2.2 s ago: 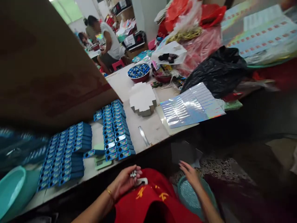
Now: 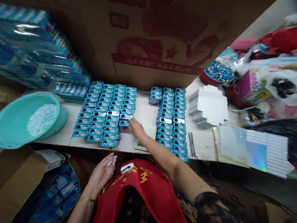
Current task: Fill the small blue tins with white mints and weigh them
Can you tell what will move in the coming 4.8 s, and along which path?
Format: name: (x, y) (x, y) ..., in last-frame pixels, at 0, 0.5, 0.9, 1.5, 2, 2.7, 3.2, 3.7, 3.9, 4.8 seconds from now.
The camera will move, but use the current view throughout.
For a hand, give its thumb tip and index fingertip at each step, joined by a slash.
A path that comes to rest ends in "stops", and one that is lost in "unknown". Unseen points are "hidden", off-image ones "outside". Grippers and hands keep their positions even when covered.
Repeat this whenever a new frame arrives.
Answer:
small blue tin: (155, 98) (153, 99) (145, 130) (149, 132) (149, 132) (149, 131) (151, 131) (150, 131) (148, 131) (126, 128)
handful of white mints: (110, 162) (111, 163) (122, 154) (122, 157) (125, 152) hidden hidden (114, 152) (112, 161) hidden
left hand: (112, 160)/(112, 152) (113, 160)/(113, 153) (122, 152)/(123, 147) (124, 157)/(125, 151) (128, 153)/(128, 148) (144, 137)/(144, 135) (148, 130)/(149, 126) (115, 149)/(116, 146) (111, 160)/(111, 154) (108, 161)/(106, 156)
right hand: (130, 126)/(130, 120) (155, 100)/(154, 101) (148, 132)/(146, 132) (160, 132)/(158, 128) (153, 134)/(152, 125) (153, 133)/(151, 125) (160, 137)/(157, 130) (155, 134)/(155, 124) (152, 136)/(150, 126) (155, 95)/(153, 94)

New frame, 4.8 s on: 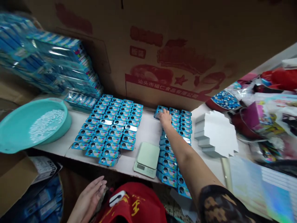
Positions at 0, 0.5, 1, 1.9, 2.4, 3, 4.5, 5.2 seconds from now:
small blue tin: (160, 113) (151, 140) (148, 157) (151, 156) (137, 156) (126, 153) stops
small blue tin: (163, 108) (163, 108) (163, 108) (163, 108) (163, 108) (161, 111) (151, 156) (151, 156)
handful of white mints: hidden hidden hidden (117, 181) (111, 187) hidden (117, 176) hidden
left hand: (103, 184)/(102, 177) (112, 181)/(113, 175) (120, 182)/(121, 176) (125, 180)/(125, 176) (120, 184)/(120, 179) (111, 180)/(111, 178) (123, 176)/(121, 172) (149, 157)/(152, 154)
right hand: (161, 115)/(160, 113) (157, 141)/(155, 142) (151, 157)/(146, 155) (161, 159)/(157, 156) (141, 162)/(138, 153) (159, 115)/(160, 109) (169, 160)/(166, 155) (172, 170)/(169, 163)

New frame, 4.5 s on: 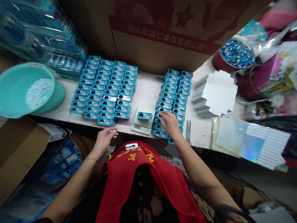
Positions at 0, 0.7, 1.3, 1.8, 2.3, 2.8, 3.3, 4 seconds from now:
handful of white mints: hidden hidden hidden hidden hidden (28, 97) (103, 132) (128, 126)
left hand: (117, 131)/(117, 129) (141, 116)/(144, 114) (43, 93)/(40, 93) (59, 98)/(60, 104) (54, 102)/(52, 102) (26, 91)/(25, 94) (108, 125)/(114, 124) (129, 121)/(133, 119)
right hand: (159, 118)/(158, 113) (162, 125)/(160, 121) (152, 123)/(150, 117) (128, 124)/(129, 119) (125, 127)/(126, 122) (119, 129)/(119, 125) (104, 131)/(103, 129) (139, 120)/(136, 118)

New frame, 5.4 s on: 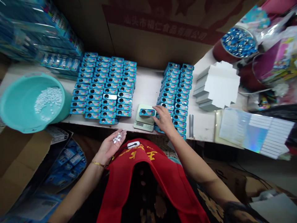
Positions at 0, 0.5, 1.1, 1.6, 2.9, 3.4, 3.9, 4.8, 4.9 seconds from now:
small blue tin: (148, 113) (148, 113) (148, 113) (148, 112) (122, 120) stops
small blue tin: (163, 130) (163, 130) (163, 130) (163, 130) (163, 130) (163, 130) (158, 127) (148, 116) (148, 116)
handful of white mints: (117, 138) (128, 137) (123, 129) (117, 137) (109, 139) (115, 132) (119, 136) (114, 132) (114, 132)
left hand: (119, 135)/(121, 128) (134, 134)/(136, 127) (126, 126)/(127, 120) (120, 132)/(120, 127) (112, 133)/(112, 131) (119, 127)/(120, 126) (123, 130)/(123, 129) (114, 127)/(115, 125) (115, 127)/(116, 124)
right hand: (153, 116)/(152, 109) (135, 133)/(133, 131) (153, 112)/(150, 110) (153, 114)/(152, 108) (157, 82)/(157, 78) (163, 135)/(163, 130) (161, 131)/(158, 129) (166, 115)/(166, 111) (162, 117)/(163, 111)

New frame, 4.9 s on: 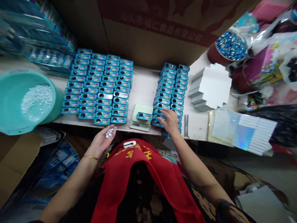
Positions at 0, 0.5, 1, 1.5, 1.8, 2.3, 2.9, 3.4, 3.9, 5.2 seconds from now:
small blue tin: (144, 116) (144, 116) (136, 117) (141, 119) (143, 113) (144, 114) (144, 114) (142, 78) (140, 66) (140, 66)
handful of white mints: (110, 133) (115, 132) (129, 122) (131, 123) (123, 126) (113, 136) (113, 136) (98, 140) (97, 139) hidden
left hand: (110, 128)/(111, 125) (116, 128)/(118, 125) (128, 114)/(130, 114) (131, 115)/(132, 115) (124, 120)/(126, 119) (115, 133)/(116, 127) (115, 131)/(116, 128) (101, 134)/(99, 130) (101, 135)/(100, 130) (123, 137)/(122, 132)
right hand: (158, 117)/(159, 111) (147, 121)/(147, 112) (141, 122)/(136, 114) (146, 123)/(142, 114) (146, 117)/(145, 111) (162, 115)/(161, 111) (146, 118)/(148, 108) (146, 79)/(145, 73) (159, 77)/(157, 70) (122, 139)/(118, 134)

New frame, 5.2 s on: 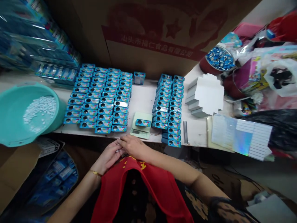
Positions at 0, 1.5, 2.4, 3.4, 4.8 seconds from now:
small blue tin: (143, 123) (134, 126) (142, 124) (144, 124) (145, 123)
handful of white mints: hidden (127, 132) (120, 138) (112, 145) (120, 139)
left hand: (124, 146)/(124, 141) (125, 124)/(128, 124) (121, 132)/(122, 130) (114, 139)/(117, 134) (122, 135)/(124, 132)
right hand: (123, 148)/(119, 143) (139, 131)/(133, 123) (146, 127)/(143, 121) (155, 124)/(156, 118) (147, 127)/(146, 118)

